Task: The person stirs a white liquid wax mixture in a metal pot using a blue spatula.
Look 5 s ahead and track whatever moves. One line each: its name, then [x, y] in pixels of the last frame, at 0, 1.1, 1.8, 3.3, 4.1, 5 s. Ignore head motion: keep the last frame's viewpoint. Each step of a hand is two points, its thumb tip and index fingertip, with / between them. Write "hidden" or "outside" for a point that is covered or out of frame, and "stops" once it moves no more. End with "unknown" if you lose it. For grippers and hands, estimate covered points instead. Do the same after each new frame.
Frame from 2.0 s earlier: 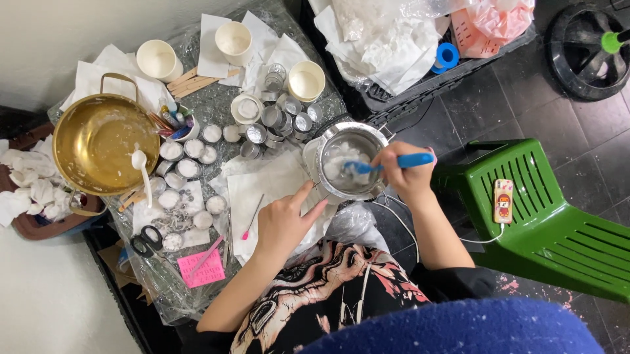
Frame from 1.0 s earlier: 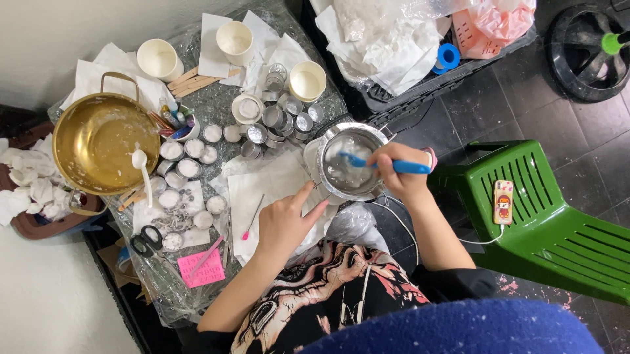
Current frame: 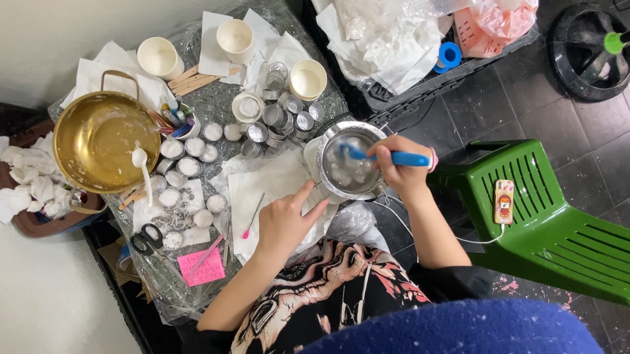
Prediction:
blue silicone spatula: [384, 156] [382, 163] [384, 157] [385, 162] [380, 165] [422, 158]
right hand: [379, 145]/[375, 152] [375, 152]/[372, 160] [379, 146]/[374, 153] [379, 151]/[374, 162] [371, 160]/[370, 165] [441, 144]/[431, 153]

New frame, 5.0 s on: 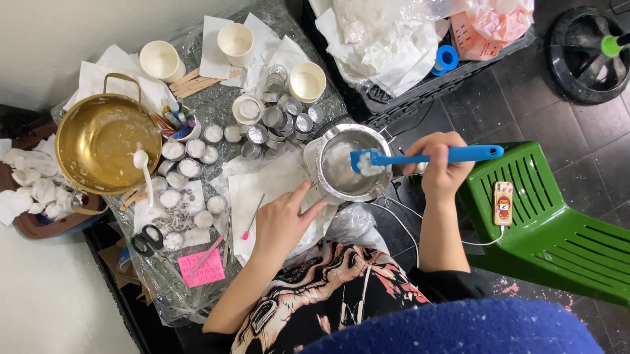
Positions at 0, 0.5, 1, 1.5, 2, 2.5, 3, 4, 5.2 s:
blue silicone spatula: [421, 157] [420, 181] [415, 186] [411, 187] [402, 196] [403, 200] [399, 196] [402, 200] [397, 208]
thin metal pick with pink end: [254, 216] [254, 216] [254, 216] [254, 216] [245, 214] [287, 204] [347, 190] [343, 183] [336, 181]
left hand: [325, 205]/[308, 182] [319, 197]/[304, 172] [228, 225]/[209, 206] [222, 229]/[211, 227] [242, 222]/[237, 223] [318, 203]/[317, 199] [341, 193]/[334, 200] [337, 192]/[333, 195] [332, 189]/[327, 193]
right hand: [439, 143]/[430, 153] [449, 191]/[438, 182] [441, 186]/[436, 183] [432, 192]/[432, 184] [419, 203]/[419, 193] [430, 212]/[422, 202] [428, 207]/[411, 204] [433, 215]/[415, 207] [425, 222]/[406, 214]

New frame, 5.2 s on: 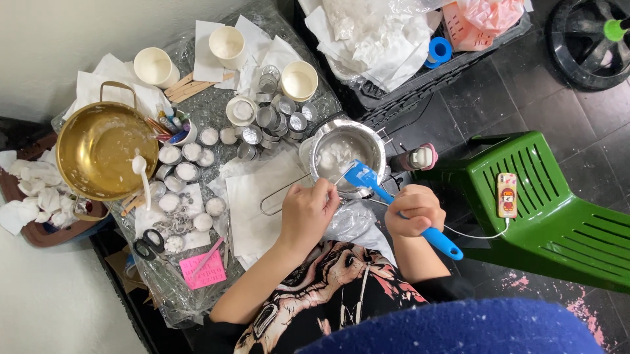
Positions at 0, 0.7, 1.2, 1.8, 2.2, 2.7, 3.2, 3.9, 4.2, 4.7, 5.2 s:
blue silicone spatula: [399, 206] [397, 204] [396, 204] [402, 206] [400, 205] [395, 203] [390, 194] [397, 191] [401, 192] [401, 197] [392, 206]
thin metal pick with pink end: [337, 182] [335, 181] [340, 196] [335, 183] [342, 192] [345, 194] [348, 196] [336, 191] [346, 195] [337, 191] [329, 189]
left hand: [334, 190]/[329, 194] [333, 188]/[328, 195] [343, 199]/[336, 203] [334, 190]/[329, 197] [342, 199]/[337, 203] [344, 201]/[340, 203] [345, 196]/[342, 200] [333, 190]/[329, 194] [345, 199]/[341, 201] [334, 191]/[331, 197] [335, 192]/[328, 199]
right hand: [427, 219]/[408, 212] [429, 215]/[405, 209] [433, 223]/[409, 210] [440, 220]/[416, 211] [436, 222]/[411, 209] [429, 219]/[406, 207] [405, 207]/[396, 193] [430, 199]/[408, 196] [440, 200]/[416, 198] [442, 209]/[417, 205] [428, 225]/[399, 217]

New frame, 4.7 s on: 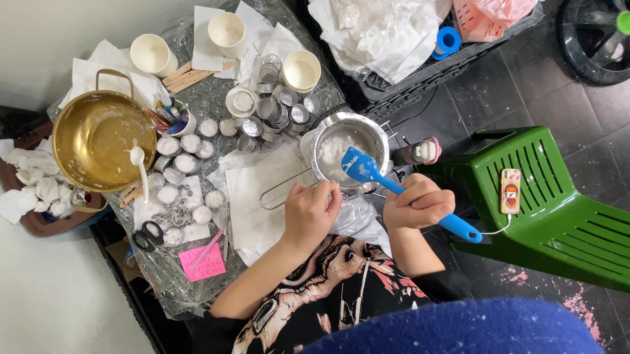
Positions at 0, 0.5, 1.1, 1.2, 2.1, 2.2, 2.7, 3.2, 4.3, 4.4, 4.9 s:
blue silicone spatula: [406, 194] [396, 203] [402, 201] [408, 196] [413, 163] [408, 166] [408, 176] [414, 178] [404, 176] [416, 181] [394, 170]
thin metal pick with pink end: [340, 186] [332, 184] [329, 176] [328, 174] [340, 181] [344, 182] [342, 177] [340, 181] [337, 175] stops
left hand: [337, 186]/[334, 192] [337, 187]/[330, 194] [330, 182]/[326, 188] [327, 181]/[322, 187] [339, 184]/[334, 187] [342, 186]/[339, 189] [339, 178]/[335, 186] stops
right hand: [448, 207]/[421, 202] [433, 223]/[403, 214] [441, 210]/[412, 210] [458, 201]/[425, 201] [469, 157]/[436, 161] [459, 164]/[431, 166] [456, 178]/[434, 180] [463, 176]/[435, 179] [413, 168]/[400, 177] [436, 176]/[415, 184] [392, 160]/[389, 173]

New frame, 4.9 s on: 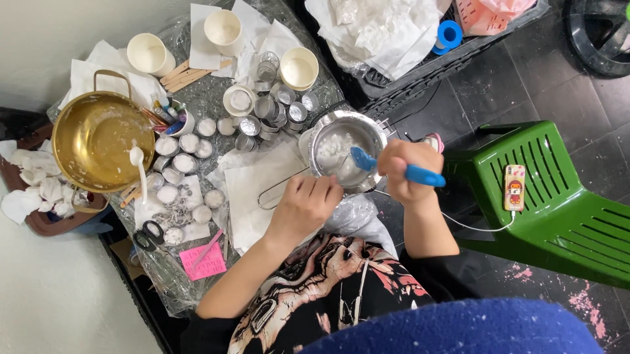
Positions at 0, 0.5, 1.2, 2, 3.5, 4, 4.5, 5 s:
blue silicone spatula: [394, 168] [388, 187] [377, 166] [389, 147] [400, 212] [394, 187] [412, 200] [417, 199]
thin metal pick with pink end: [337, 174] [335, 175] [337, 177] [327, 181] [319, 174] [315, 174] [321, 170] [331, 174]
left hand: [331, 185]/[331, 185] [331, 183]/[330, 186] [331, 186]/[329, 193] [325, 186]/[322, 191] [324, 171]/[316, 175] [316, 174]/[309, 177] [321, 174]/[314, 177] [328, 180]/[320, 186]
right hand: [392, 157]/[389, 170] [381, 176]/[380, 190] [369, 148]/[370, 168] [385, 124]/[383, 142] [410, 230]/[402, 226] [396, 187]/[392, 196] [450, 222]/[420, 203] [451, 216]/[424, 198]

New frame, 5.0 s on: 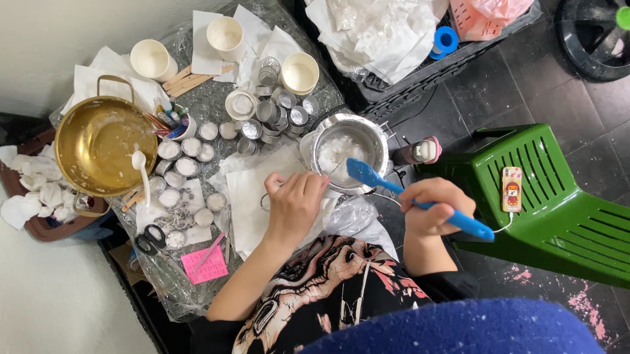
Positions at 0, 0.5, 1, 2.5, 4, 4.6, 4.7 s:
blue silicone spatula: [415, 199] [414, 200] [398, 181] [407, 167] [392, 151] [385, 150] [397, 152]
thin metal pick with pink end: [330, 174] [332, 175] [331, 181] [224, 223] stops
left hand: [327, 181]/[319, 187] [326, 185]/[324, 189] [329, 193]/[323, 193] [320, 210]/[305, 179] [322, 207]/[312, 185] stops
right hand: [449, 214]/[422, 197] [445, 209]/[420, 198] [411, 175]/[394, 176] [421, 159]/[408, 165] [380, 135]/[394, 148] [381, 133]/[387, 144] [388, 137]/[393, 147]

